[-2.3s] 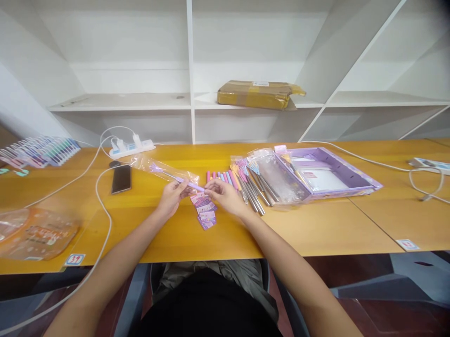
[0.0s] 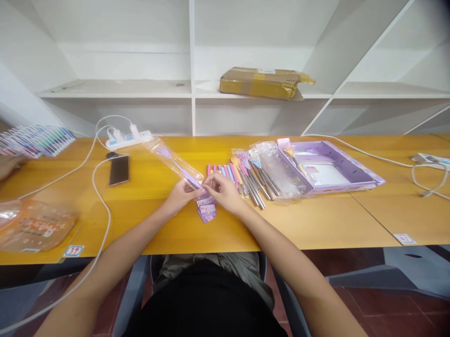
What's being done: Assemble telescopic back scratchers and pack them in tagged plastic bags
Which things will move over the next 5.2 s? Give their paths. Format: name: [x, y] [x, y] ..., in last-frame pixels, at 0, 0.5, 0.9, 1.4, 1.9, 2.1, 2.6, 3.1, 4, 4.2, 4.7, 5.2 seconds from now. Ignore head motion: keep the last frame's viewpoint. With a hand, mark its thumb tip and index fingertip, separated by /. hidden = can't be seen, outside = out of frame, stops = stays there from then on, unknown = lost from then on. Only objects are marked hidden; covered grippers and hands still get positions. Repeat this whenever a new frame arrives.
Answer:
purple telescopic back scratcher: [180, 169] [178, 169] [181, 170] [182, 171] [182, 171] [183, 172] [205, 197] [197, 235] [195, 253] stops
long clear plastic bag: [176, 164] [175, 164] [175, 164] [177, 164] [176, 164] [177, 164] [208, 192] [200, 235] [198, 245] stops
pink paper tag: hidden hidden hidden hidden hidden hidden hidden hidden [203, 183] [209, 175] [203, 183] [205, 181]
left hand: [205, 190]/[198, 186] [205, 190]/[201, 182] [208, 195]/[204, 186] [208, 195]/[205, 188] [207, 191]/[203, 187] [206, 191]/[202, 188] [207, 205]/[205, 209] [201, 185]/[196, 184] [195, 181]/[189, 200] [199, 183]/[191, 200] stops
right hand: [204, 186]/[206, 186] [203, 187]/[206, 173] [200, 191]/[202, 180] [202, 187]/[205, 187] [205, 180]/[207, 187] [205, 180]/[208, 189] [203, 187]/[206, 190] [205, 196]/[206, 201] [208, 183]/[209, 187] [211, 175]/[213, 178] [207, 184]/[202, 185] [208, 182]/[208, 173]

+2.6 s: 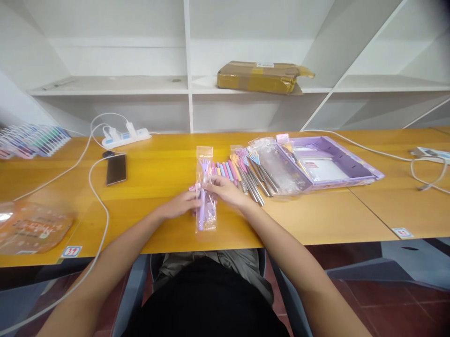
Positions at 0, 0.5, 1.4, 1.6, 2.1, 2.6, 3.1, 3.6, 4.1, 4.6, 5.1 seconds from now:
purple telescopic back scratcher: [203, 195] [195, 234] [193, 252] [193, 252] stops
long clear plastic bag: [205, 190] [199, 234] [196, 243] stops
pink paper tag: hidden hidden [201, 181] [207, 172] [201, 181] [202, 179] [203, 176] [200, 182] [197, 192] [199, 196] [200, 198]
left hand: [205, 203]/[203, 207] [199, 183]/[194, 183] [192, 179]/[187, 198] [196, 181]/[189, 198] [199, 183]/[193, 196] [198, 183]/[192, 196] [200, 183]/[197, 190] [198, 182]/[199, 185] [196, 182]/[199, 180] [197, 182]/[198, 181] [199, 182]/[200, 189]
right hand: [200, 185]/[204, 188] [202, 194]/[204, 199] [206, 181]/[207, 184] [208, 173]/[211, 176] [205, 182]/[199, 183] [205, 180]/[205, 171] [208, 176]/[214, 177] [202, 184]/[207, 182] [202, 185]/[200, 186] [204, 184]/[199, 182] [204, 185]/[204, 194]

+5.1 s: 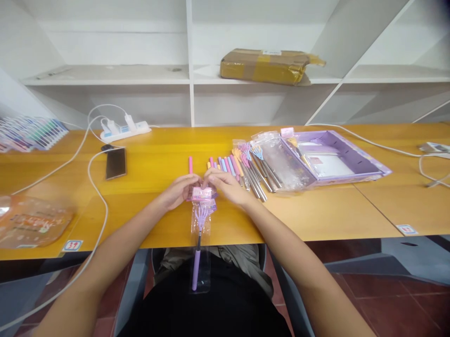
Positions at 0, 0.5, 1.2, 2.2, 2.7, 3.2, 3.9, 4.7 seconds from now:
purple telescopic back scratcher: [198, 248] [199, 249] [198, 249] [314, 118] [308, 154] stops
long clear plastic bag: [201, 239] [202, 240] [201, 244] [319, 106] [308, 152] [307, 153] stops
pink paper tag: [202, 193] [203, 197] [203, 197] [341, 54] hidden hidden hidden hidden
empty clear plastic bag: [245, 164] [245, 164] [245, 164] [245, 164] [245, 164] [245, 164] [240, 164] [279, 159]
left hand: [200, 177]/[202, 184] [206, 189]/[201, 188] [205, 209]/[206, 194] [190, 167]/[190, 171] [199, 174]/[199, 178] [193, 174]/[191, 174] [191, 176]/[195, 171] [192, 177]/[193, 180]
right hand: [206, 180]/[206, 189] [200, 198]/[205, 189] [211, 205]/[207, 193] [304, 125]/[315, 115] [317, 159]/[314, 159] [325, 157]/[316, 157] [243, 161]/[253, 166] [291, 151]/[296, 146]

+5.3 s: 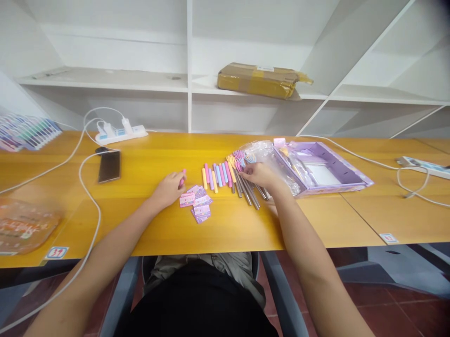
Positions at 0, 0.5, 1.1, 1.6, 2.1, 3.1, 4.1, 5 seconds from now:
pink handle grip: [183, 177] [183, 173] [199, 181] [198, 182] [198, 184] [197, 184] [197, 187] [194, 183]
telescopic metal rod with pink claw: [247, 183] [256, 172] [228, 170] [230, 170] [230, 171] [227, 173] [220, 178] [217, 178]
left hand: [183, 185]/[185, 183] [182, 179]/[180, 186] [193, 184]/[194, 187] [192, 186]/[192, 189] [192, 187]/[193, 189] [191, 187]/[194, 189] [194, 189]/[196, 193] [191, 186]/[193, 192]
right hand: [239, 173]/[246, 177] [255, 154]/[260, 161] [253, 149]/[246, 163] [258, 151]/[246, 164] [253, 151]/[245, 165] [248, 155]/[238, 168] [228, 166]/[213, 176] [222, 171]/[207, 179]

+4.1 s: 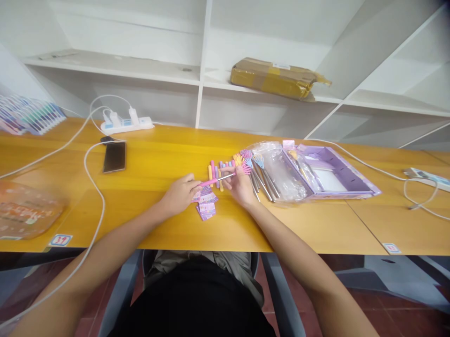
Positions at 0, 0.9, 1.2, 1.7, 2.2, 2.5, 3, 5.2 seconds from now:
pink handle grip: [207, 183] [205, 179] [201, 181] [204, 223] [138, 215] [143, 217] [171, 219] [151, 203]
telescopic metal rod with pink claw: [229, 176] [226, 176] [221, 173] [217, 223] [234, 220] [235, 222] [241, 215] [240, 207]
left hand: [200, 186]/[202, 189] [198, 182]/[199, 188] [196, 186]/[193, 193] [204, 224]/[207, 223] [134, 213]/[140, 210] [142, 223]/[142, 219] [169, 223]/[169, 221] [138, 208]/[149, 202]
right hand: [239, 164]/[222, 173] [233, 169]/[216, 176] [232, 174]/[227, 164] [231, 225]/[224, 221] [334, 226]/[320, 220] [325, 231]/[317, 221] [310, 219]/[302, 218] unknown

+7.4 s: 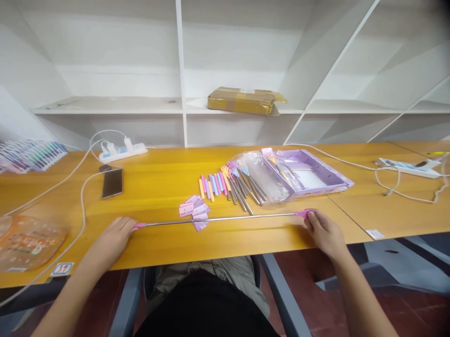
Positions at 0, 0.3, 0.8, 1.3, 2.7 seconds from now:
pink handle grip: [139, 226] [141, 227] [149, 221] [190, 192] [187, 193]
telescopic metal rod with pink claw: [221, 218] [222, 220] [224, 212] [206, 182] [200, 181]
left hand: [135, 230]/[137, 231] [142, 231]/[142, 231] [151, 222]/[152, 222] [190, 194]/[187, 203] [191, 193]/[191, 192]
right hand: [312, 210]/[311, 221] [304, 212]/[304, 222] [298, 203]/[296, 212] [227, 170]/[228, 180] [275, 170]/[274, 170]

